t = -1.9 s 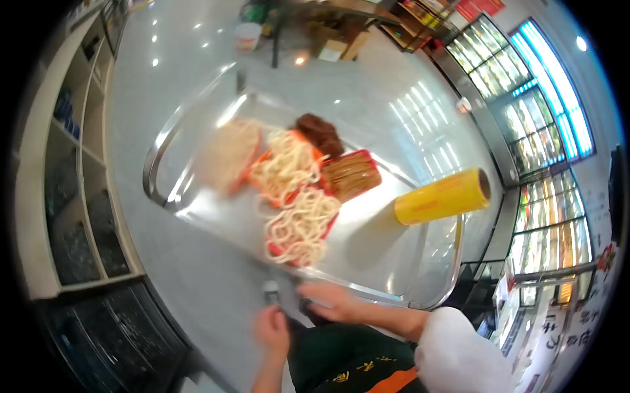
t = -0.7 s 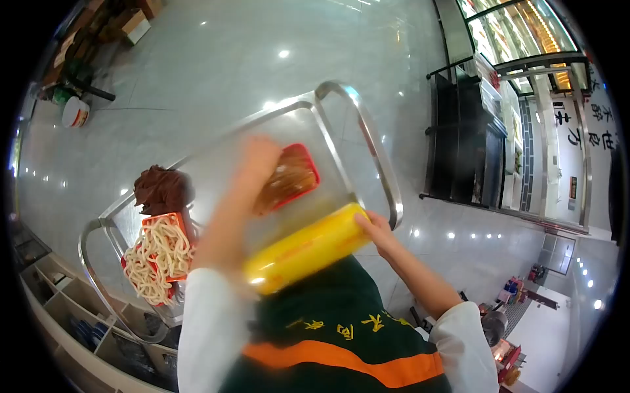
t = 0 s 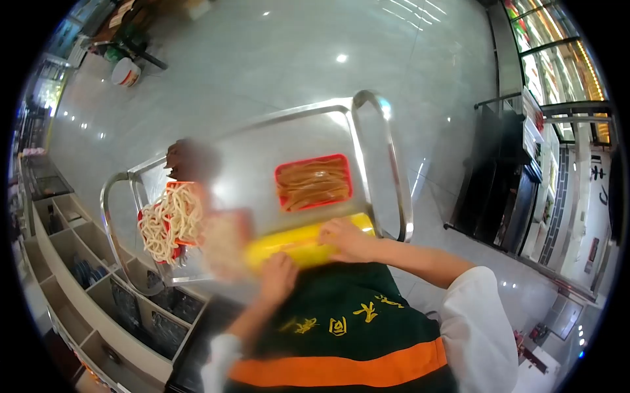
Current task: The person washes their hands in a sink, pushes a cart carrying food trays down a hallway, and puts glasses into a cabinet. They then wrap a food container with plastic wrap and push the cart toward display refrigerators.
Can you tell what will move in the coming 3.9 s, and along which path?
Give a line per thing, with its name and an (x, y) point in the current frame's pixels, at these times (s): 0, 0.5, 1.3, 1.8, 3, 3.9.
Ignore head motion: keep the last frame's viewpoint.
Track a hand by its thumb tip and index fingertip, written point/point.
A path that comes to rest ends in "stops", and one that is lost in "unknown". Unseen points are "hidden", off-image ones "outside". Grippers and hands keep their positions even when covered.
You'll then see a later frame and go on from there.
yellow roll of plastic wrap: (308, 246) (308, 245) (310, 239) (311, 234) (313, 221) (313, 221)
left hand: (293, 271)/(289, 265) (294, 282)/(295, 277) (287, 267)/(289, 261) (287, 288)/(292, 282) (234, 119)/(245, 109) (287, 163)/(284, 163)
right hand: (331, 254)/(322, 239) (321, 252)/(316, 249) (356, 241)/(340, 234) (382, 270)/(376, 263) (347, 90)/(352, 90) (324, 150)/(326, 153)

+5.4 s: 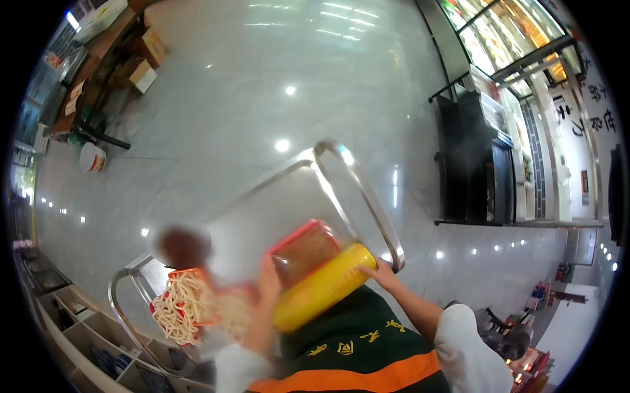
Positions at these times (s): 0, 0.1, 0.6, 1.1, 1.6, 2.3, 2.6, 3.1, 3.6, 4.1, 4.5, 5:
yellow roll of plastic wrap: (324, 288) (324, 286) (339, 314) (344, 289) (334, 283) (358, 328) (409, 353) (359, 257) (296, 188) stops
red tray of brown noodles: (304, 252) (304, 251) (320, 277) (301, 268) (320, 277) (320, 277) (320, 277) (320, 277) (320, 277) (332, 295) (364, 341) (369, 349)
left hand: (268, 256)/(269, 259) (266, 254)/(264, 254) (287, 279)/(291, 279) (269, 273)/(261, 280) (360, 308)/(372, 301) (359, 284)/(360, 282) (352, 279)/(354, 274) (343, 326)/(344, 319) (336, 305)/(328, 300) (341, 308)/(330, 305) (370, 361)/(356, 339) (370, 374)/(364, 347)
right hand: (362, 265)/(362, 262) (359, 265)/(362, 262) (376, 289)/(377, 288) (361, 282)/(365, 275) (358, 282)/(360, 275) (382, 349)/(386, 343) (423, 363)/(427, 354) (392, 321)/(389, 309) (297, 291)/(283, 280) (315, 291)/(317, 284) (343, 322)/(346, 318) (316, 352)/(323, 343)

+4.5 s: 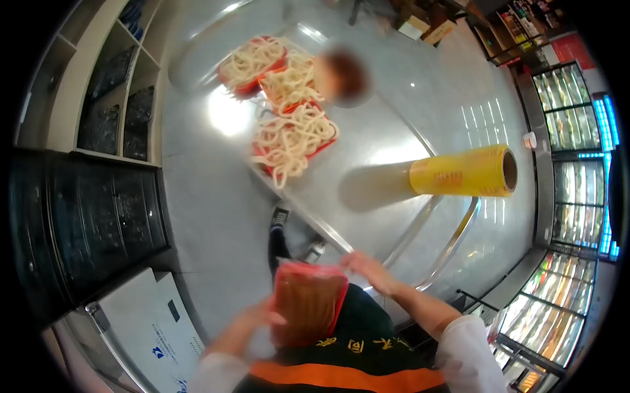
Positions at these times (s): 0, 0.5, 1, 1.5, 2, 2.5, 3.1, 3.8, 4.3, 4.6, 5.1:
red tray of brown noodles: (308, 303) (322, 310) (319, 325) (312, 320) (322, 310) (304, 294) (320, 316) (326, 318) (326, 324) stops
left hand: (282, 322)/(298, 292) (295, 329)/(313, 304) (285, 344)/(300, 321) (293, 329)/(303, 314) (274, 288)/(302, 294) (287, 329)/(292, 290) (292, 335)/(310, 297) (295, 337)/(318, 303) (291, 345)/(314, 311) (288, 344)/(311, 310) (295, 343)/(307, 325)
right hand: (352, 262)/(342, 266) (320, 239)/(330, 245) (319, 316)/(302, 317) (312, 297)/(303, 304) (343, 285)/(335, 283) (360, 306)/(329, 291) (330, 291)/(328, 286) (313, 274)/(308, 267) (338, 305)/(337, 300) (337, 276)/(336, 268) (310, 291)/(312, 285)

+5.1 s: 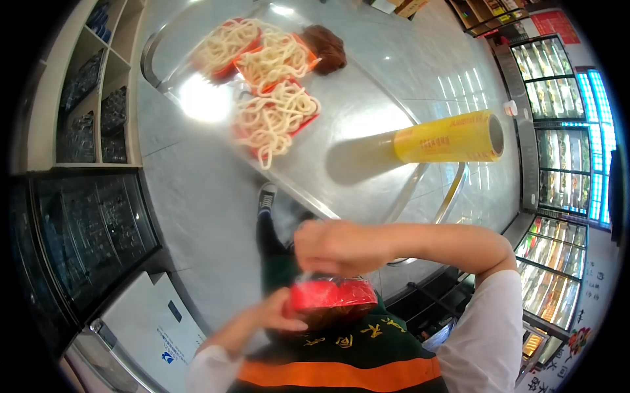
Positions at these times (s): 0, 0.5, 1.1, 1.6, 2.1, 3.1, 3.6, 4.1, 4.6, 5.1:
red tray of brown noodles: (331, 303) (328, 303) (339, 303) (325, 298) (324, 298) (313, 286) (281, 239) (268, 155) hidden hidden
left hand: (302, 326)/(311, 306) (308, 322)/(311, 299) (311, 324)/(319, 299) (300, 316)/(301, 283) (301, 331)/(310, 290) (297, 293)/(302, 270) (256, 231)/(274, 227) (237, 252)/(247, 251) (162, 160)/(158, 154) (161, 44)/(159, 50)
right hand: (313, 271)/(313, 264) (340, 304)/(324, 297) (345, 282)/(351, 277) (333, 270)/(342, 264) (323, 225)/(332, 232) (325, 272)/(313, 274) (310, 262)/(301, 249) (278, 168)/(277, 164) (308, 215)/(298, 194) (435, 217)/(443, 219)

